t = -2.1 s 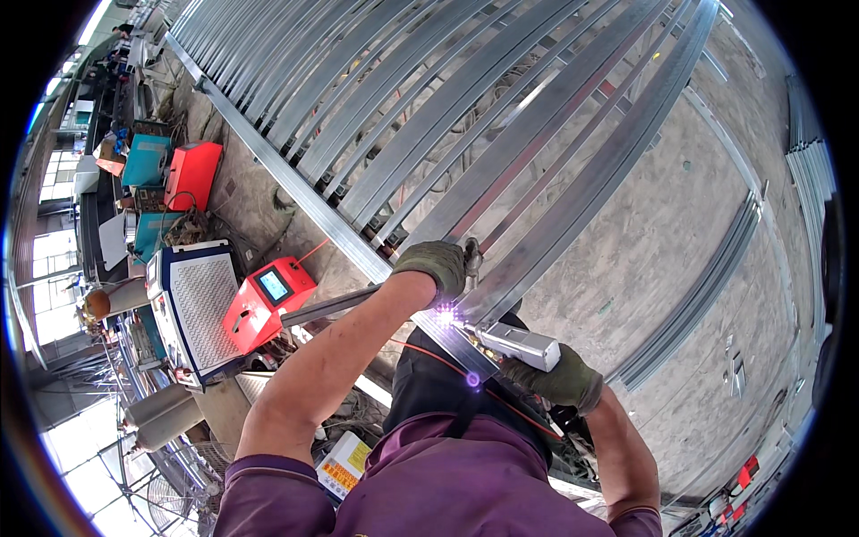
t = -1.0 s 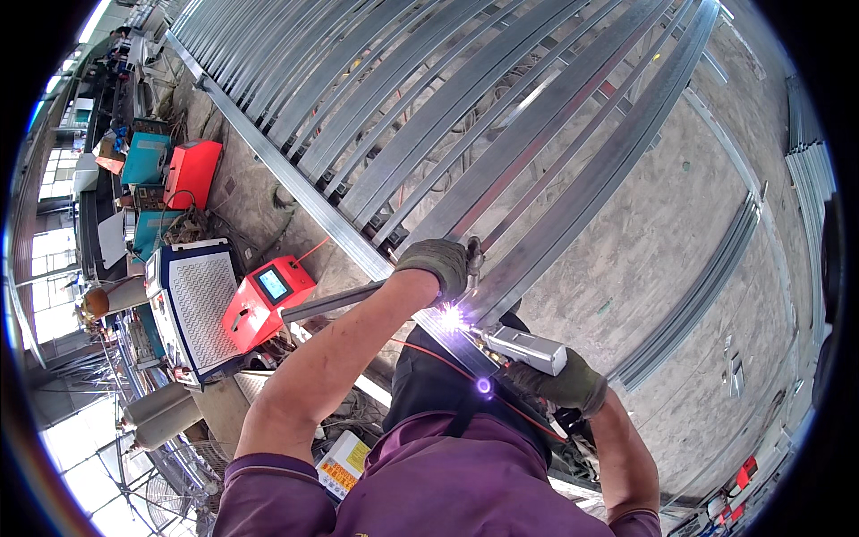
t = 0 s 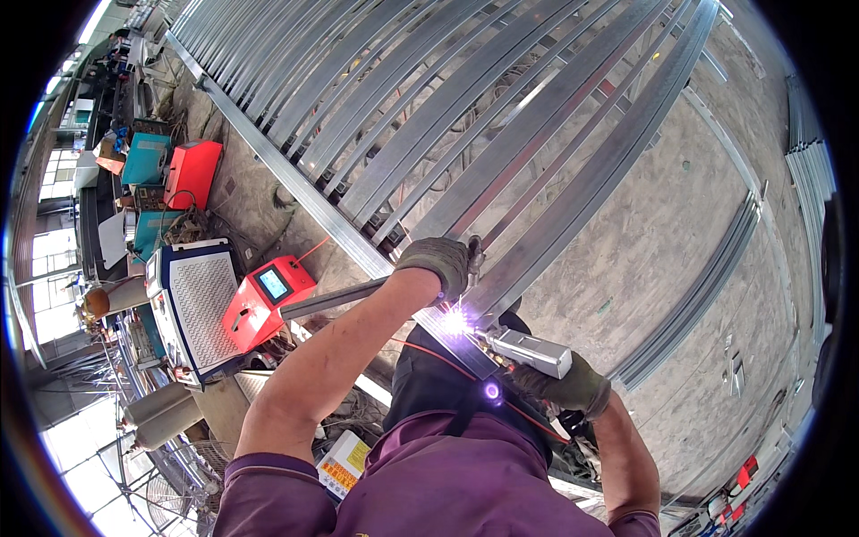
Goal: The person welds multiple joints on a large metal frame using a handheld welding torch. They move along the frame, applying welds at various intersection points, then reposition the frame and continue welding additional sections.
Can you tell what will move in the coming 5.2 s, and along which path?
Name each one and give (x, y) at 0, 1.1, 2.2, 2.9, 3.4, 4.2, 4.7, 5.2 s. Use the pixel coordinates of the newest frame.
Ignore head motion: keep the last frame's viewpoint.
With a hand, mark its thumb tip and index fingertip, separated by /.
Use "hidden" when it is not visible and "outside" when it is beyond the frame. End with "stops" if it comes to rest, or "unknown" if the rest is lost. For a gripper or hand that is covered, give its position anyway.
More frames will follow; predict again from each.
silver handheld welding torch: (529, 352) (533, 357) (538, 361) (541, 364) (542, 367) (543, 370) (546, 373) (540, 384)
right hand: (518, 380)/(516, 363) (530, 376)/(519, 358) (529, 388)/(526, 370) (532, 392)/(529, 373) (532, 393)/(528, 374) (533, 396)/(530, 377) (535, 398)/(532, 380) (528, 406)/(531, 379)

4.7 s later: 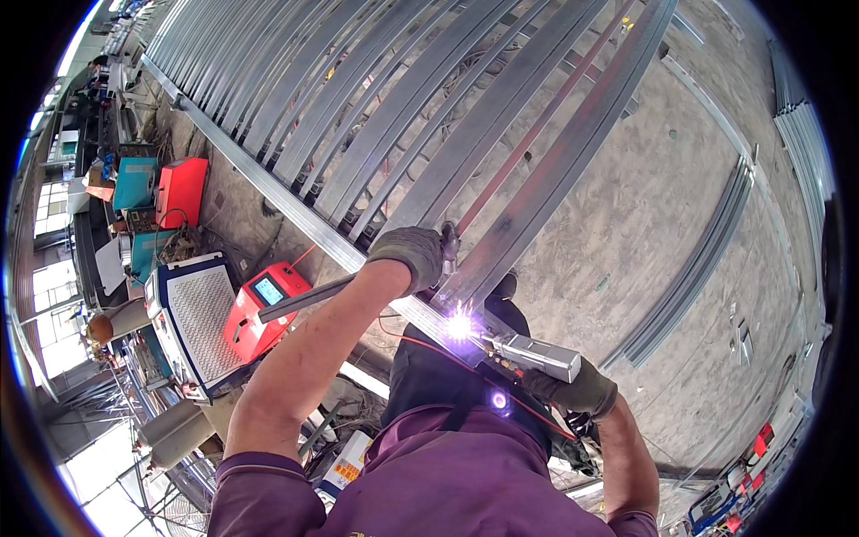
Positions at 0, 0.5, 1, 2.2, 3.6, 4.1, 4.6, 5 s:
silver handheld welding torch: (537, 357) (531, 369) (525, 378) (530, 364) (539, 352) stops
hammer with long steel handle: (354, 281) (347, 288) (366, 287) (342, 399) (369, 404) stops
left hand: (437, 255)/(425, 255) (441, 248)/(421, 252) (384, 294)/(374, 291) (366, 404)/(358, 396) (391, 410)/(388, 402) stops
right hand: (527, 383)/(524, 364) (520, 393)/(522, 364) (507, 404)/(509, 378) (521, 390)/(517, 364) (530, 374)/(519, 353) stops

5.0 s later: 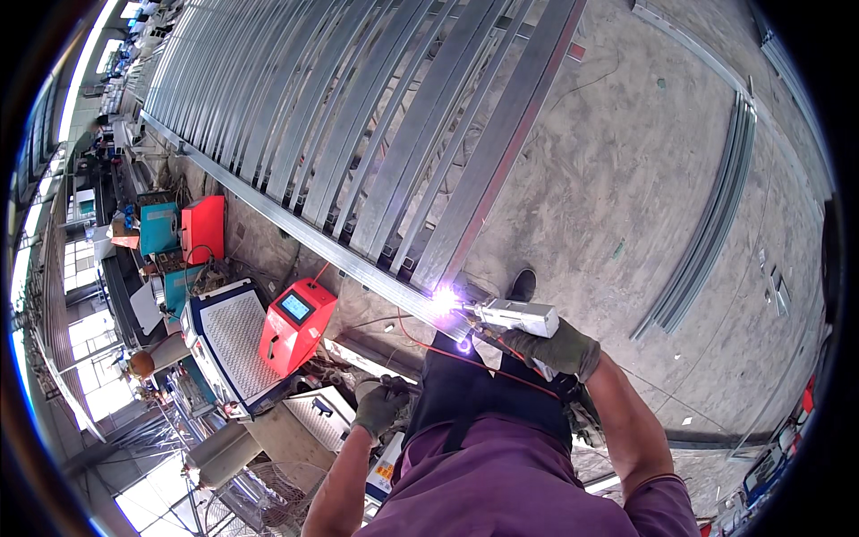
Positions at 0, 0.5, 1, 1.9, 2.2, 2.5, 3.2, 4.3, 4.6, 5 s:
silver handheld welding torch: (515, 317) (517, 319) (518, 323) (513, 334) (512, 331) (511, 331) (511, 331) (612, 309) (681, 287) (644, 259)
hammer with long steel handle: (385, 392) (387, 393) (386, 395) (389, 397) (391, 398) (391, 397) (390, 397) (337, 442) (363, 386) (339, 396)
left hand: (406, 398)/(399, 393) (404, 398)/(400, 392) (405, 400)/(398, 395) (410, 401)/(399, 396) (410, 402)/(399, 397) (411, 400)/(399, 396) (410, 400)/(400, 395) (404, 383)/(396, 374) (387, 377)/(383, 367) (356, 397)/(352, 395)
right hand: (505, 339)/(501, 321) (506, 339)/(499, 321) (509, 347)/(505, 330) (507, 360)/(510, 334) (508, 362)/(507, 330) (526, 325)/(501, 326) (514, 337)/(500, 325) (592, 340)/(591, 339) (665, 304)/(643, 302) (632, 248)/(636, 242)

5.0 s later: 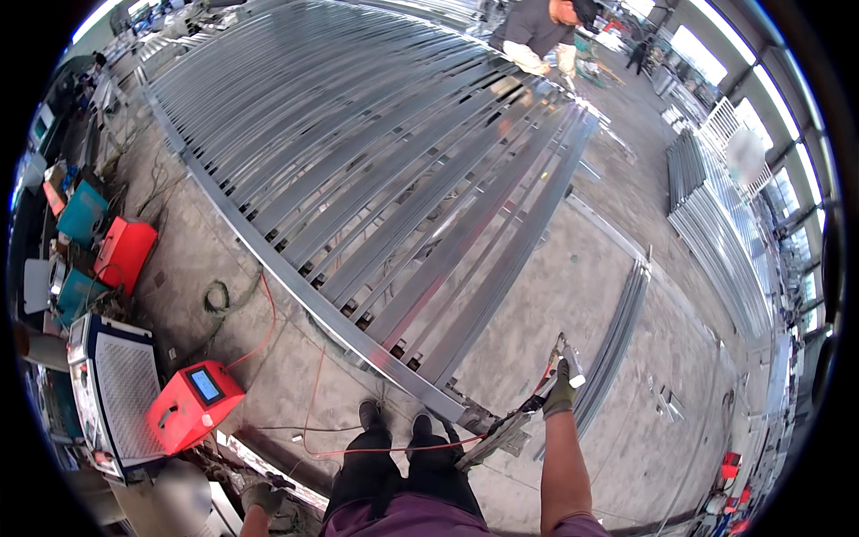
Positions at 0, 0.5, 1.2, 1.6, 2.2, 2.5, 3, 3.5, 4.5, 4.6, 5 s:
silver handheld welding torch: (568, 365) (521, 363) (515, 377) (505, 381) (479, 391) (471, 387) (468, 383) (468, 379) (465, 396) (465, 396) hidden
hammer with long steel handle: (262, 490) outside outside (256, 503) (236, 528) outside outside outside outside outside outside
left hand: (285, 493)/(275, 491) (315, 530)/(307, 524) (310, 489)/(308, 478) (293, 487)/(286, 490) (285, 499)/(279, 504) (297, 512)/(295, 514) outside outside (262, 521)/(262, 525) (252, 511)/(256, 517) (242, 511)/(250, 521)
right hand: (560, 358)/(560, 356) (518, 369)/(516, 374) (498, 410)/(509, 409) (500, 397)/(499, 401) (491, 384)/(492, 389) (472, 399)/(497, 391) (470, 398)/(485, 388) (480, 393)/(483, 377) (471, 393)/(479, 391) (448, 388)/(454, 388) (373, 406)/(381, 409)

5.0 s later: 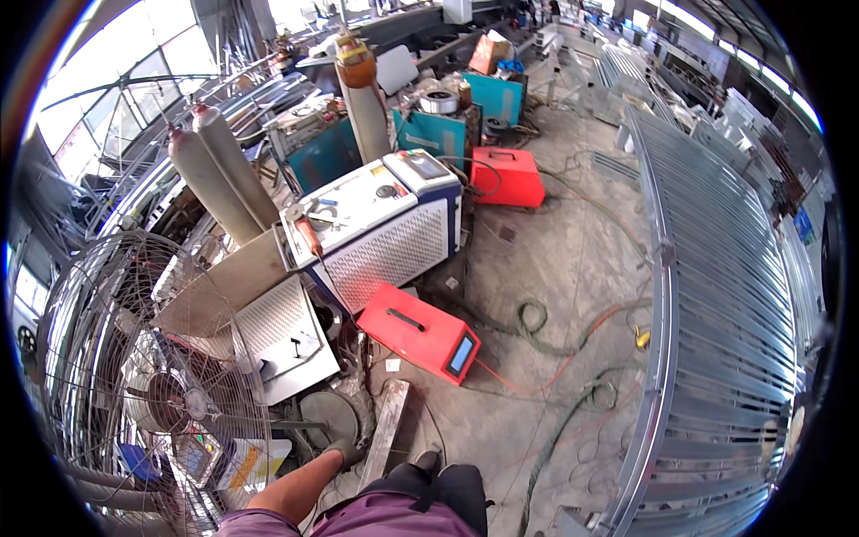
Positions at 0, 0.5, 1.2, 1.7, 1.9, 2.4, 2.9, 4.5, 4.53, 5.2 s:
hammer with long steel handle: (285, 426) (308, 412) (447, 249) (359, 208) (375, 208) stops
left hand: (364, 455)/(351, 459) (376, 452)/(367, 455) (438, 290)/(439, 298) (358, 229)/(361, 237) (367, 242)/(371, 252) (439, 285)/(436, 290) (510, 304)/(510, 309) (653, 263)/(652, 272) (654, 262)/(653, 271) (652, 272)/(652, 272)
right hand: (530, 532)/outside (545, 484)/(542, 490) (609, 410)/(599, 416) (606, 359)/(602, 371) (608, 318)/(606, 332) (664, 279)/(671, 296) (656, 292)/(661, 307) (660, 230)/(668, 231) stops

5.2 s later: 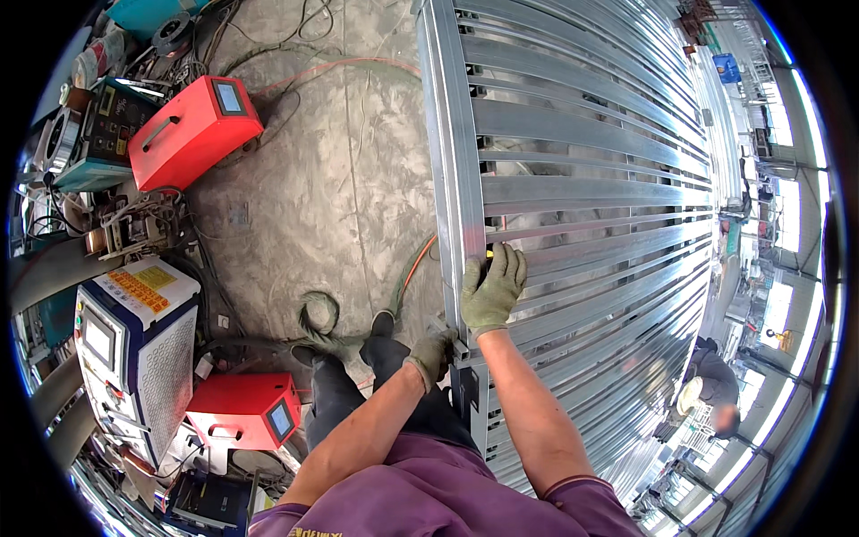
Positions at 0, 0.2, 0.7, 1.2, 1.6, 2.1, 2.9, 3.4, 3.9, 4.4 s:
F-shaped square tube clamp: (454, 346) (450, 343) (451, 345) (446, 341) (451, 346) (446, 345) (244, 383) (240, 441) (248, 450) (286, 479)
left hand: (455, 328)/(451, 342) (453, 325)/(448, 341) (450, 322)/(450, 340) (429, 334)/(438, 312) (437, 346)/(442, 333) (425, 341)/(433, 329) (268, 382)/(279, 389) (254, 434)/(263, 441) (265, 443)/(268, 449) (302, 468)/(308, 473)
right hand: (473, 262)/(499, 244) (470, 262)/(498, 244) (477, 262)/(502, 246) (474, 261)/(501, 243) (473, 262)/(501, 243) (469, 261)/(499, 244) (499, 243)/(513, 232) (496, 317)/(516, 304) (466, 368)/(487, 364) (465, 367)/(486, 370)

